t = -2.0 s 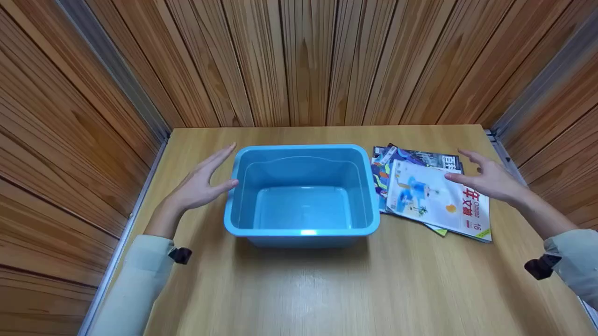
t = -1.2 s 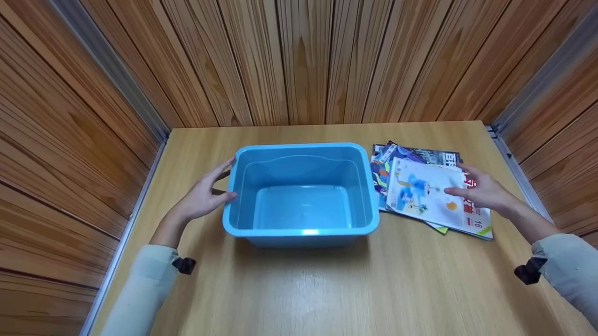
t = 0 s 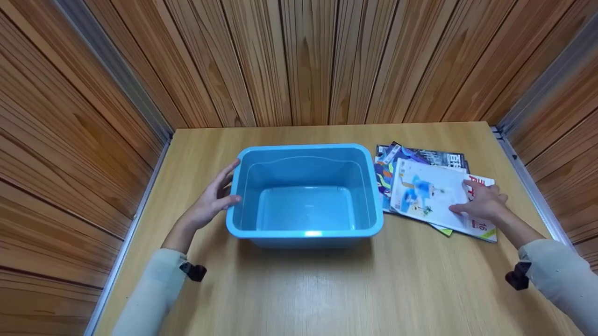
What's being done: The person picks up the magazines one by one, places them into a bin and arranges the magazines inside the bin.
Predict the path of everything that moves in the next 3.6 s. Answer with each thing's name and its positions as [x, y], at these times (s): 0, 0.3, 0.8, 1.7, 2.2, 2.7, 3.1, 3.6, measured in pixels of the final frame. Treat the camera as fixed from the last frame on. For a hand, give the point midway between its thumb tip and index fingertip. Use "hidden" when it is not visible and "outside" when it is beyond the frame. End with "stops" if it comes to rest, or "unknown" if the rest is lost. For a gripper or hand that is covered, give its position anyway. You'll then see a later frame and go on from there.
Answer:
white magazine with red title: [441, 197] [441, 197] [442, 197] [445, 194] [440, 194] [441, 187] [441, 181] [443, 171]
right hand: [462, 194] [467, 196] [471, 194] [483, 186] [477, 188] [482, 178] [484, 175] [489, 165]

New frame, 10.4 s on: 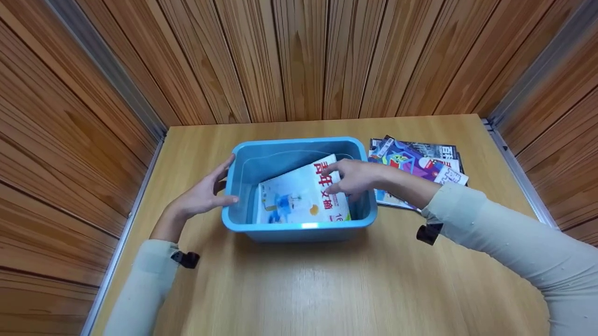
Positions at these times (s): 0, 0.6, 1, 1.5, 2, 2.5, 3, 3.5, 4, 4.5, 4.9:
purple illustrated magazine: [418, 166] [418, 166] [418, 166] [418, 166] [418, 166] [418, 166] [418, 166] [418, 166] [418, 166] [418, 166] [405, 178]
right hand: [327, 185] [334, 179] [345, 169] [359, 153] [369, 157] [396, 162] [421, 164] [431, 164] [440, 168] [447, 177] [449, 181]

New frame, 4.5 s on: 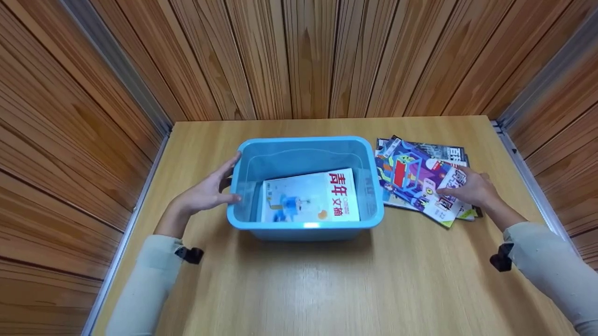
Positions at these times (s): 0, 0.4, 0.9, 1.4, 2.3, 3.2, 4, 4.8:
right hand: [455, 179] [457, 183] [456, 183] [453, 178] [454, 178] [448, 170] [447, 165] [450, 162]

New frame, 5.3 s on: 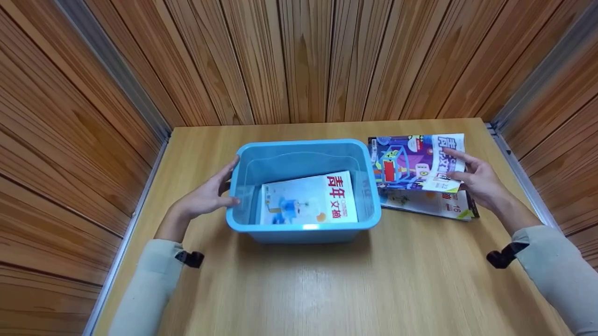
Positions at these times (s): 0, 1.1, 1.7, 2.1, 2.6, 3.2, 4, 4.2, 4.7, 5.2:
purple illustrated magazine: [418, 163] [429, 134] [429, 123] [430, 124] [429, 123] [429, 123] [427, 126] [426, 127] [425, 127] [410, 136]
left hand: [243, 177] [245, 177] [248, 186] [259, 185] [278, 178] [306, 159] [339, 141] [346, 134] [365, 118] [364, 118]
right hand: [449, 159] [468, 131] [472, 122] [472, 123] [473, 124] [473, 124] [473, 127] [472, 128] [471, 129] [452, 133]

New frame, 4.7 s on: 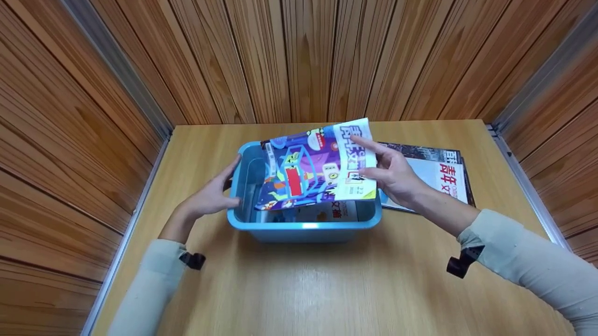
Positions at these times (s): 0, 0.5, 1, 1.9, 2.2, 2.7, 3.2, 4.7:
purple illustrated magazine: [316, 167] [305, 181] [301, 182] [296, 184] [298, 188] [302, 191] [310, 199] [310, 199]
right hand: [359, 153] [343, 162] [331, 163] [316, 167] [318, 170] [324, 179] [336, 180] [349, 150]

